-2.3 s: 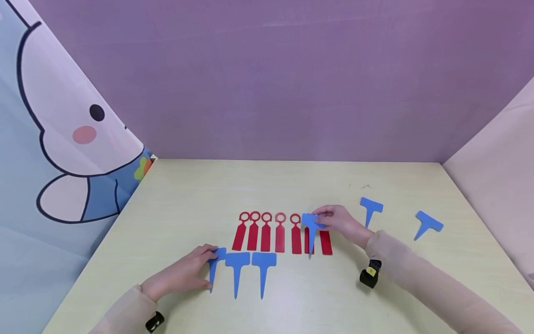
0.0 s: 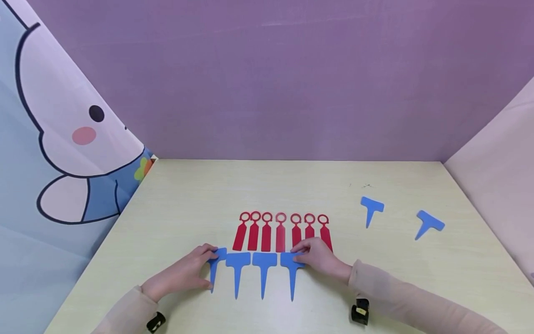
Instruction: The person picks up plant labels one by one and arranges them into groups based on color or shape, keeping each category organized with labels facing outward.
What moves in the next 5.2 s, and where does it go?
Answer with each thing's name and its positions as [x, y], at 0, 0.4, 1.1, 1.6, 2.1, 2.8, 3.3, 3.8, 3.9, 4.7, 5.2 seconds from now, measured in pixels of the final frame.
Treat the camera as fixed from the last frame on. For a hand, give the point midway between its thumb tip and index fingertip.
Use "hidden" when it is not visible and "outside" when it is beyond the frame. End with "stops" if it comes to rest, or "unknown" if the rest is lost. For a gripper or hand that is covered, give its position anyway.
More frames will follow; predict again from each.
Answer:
right hand: [289, 255] [288, 256] [288, 259] [288, 259] [293, 254] [311, 237] [327, 223] [344, 212] [347, 211] [364, 205] [367, 204]

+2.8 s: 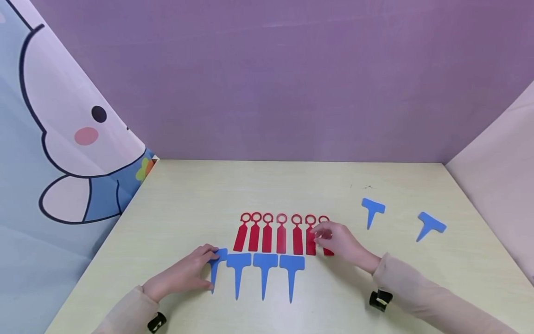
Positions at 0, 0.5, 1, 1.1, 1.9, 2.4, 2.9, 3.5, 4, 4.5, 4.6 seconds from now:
right hand: [312, 238] [328, 224] [345, 214] [348, 212] [365, 206] stops

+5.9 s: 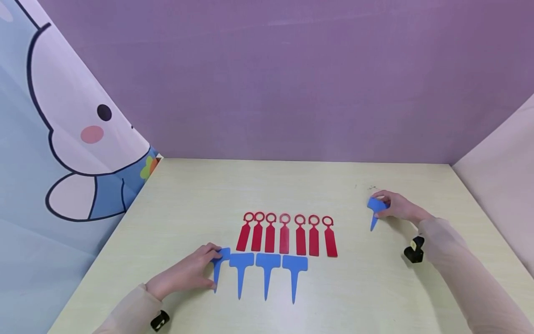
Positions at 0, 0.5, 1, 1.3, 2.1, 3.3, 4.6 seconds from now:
blue T-shaped plant label: [376, 210] [378, 210] [380, 211] [379, 212] [366, 217] [346, 235] [328, 264]
right hand: [371, 207] [375, 204] [379, 202] [378, 202] [364, 205] [343, 223] [325, 251]

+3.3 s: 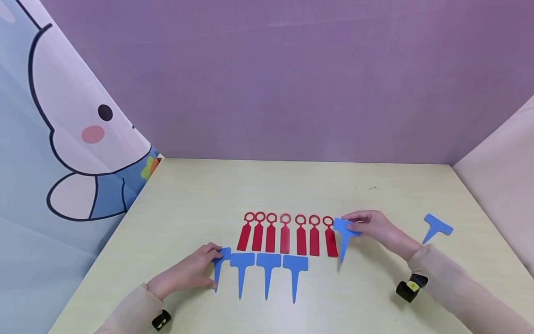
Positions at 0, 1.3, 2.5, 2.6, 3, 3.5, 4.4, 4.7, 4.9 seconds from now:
blue T-shaped plant label: [346, 235] [329, 264] [324, 273] stops
right hand: [343, 223] [325, 251] [319, 260] [319, 261] stops

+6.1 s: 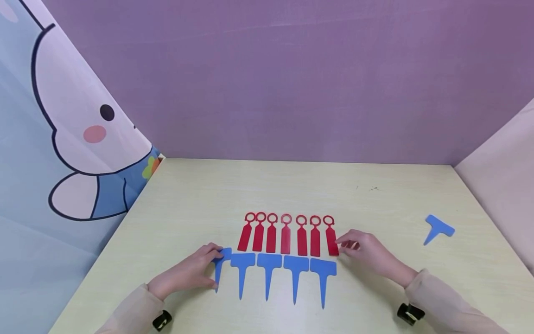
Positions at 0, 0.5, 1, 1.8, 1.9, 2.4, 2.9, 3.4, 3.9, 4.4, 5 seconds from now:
right hand: [338, 248] [357, 235] [381, 223] [416, 215] [418, 216] [431, 220] [436, 221] stops

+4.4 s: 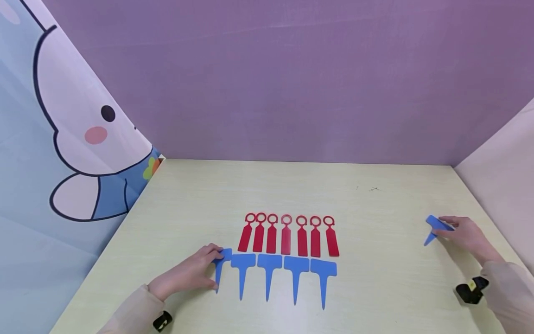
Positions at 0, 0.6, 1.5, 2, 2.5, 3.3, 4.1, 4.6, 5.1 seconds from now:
blue T-shaped plant label: [436, 227] [437, 228] [437, 228] [438, 229] [439, 229] [439, 230] [434, 229] [417, 230] [397, 234]

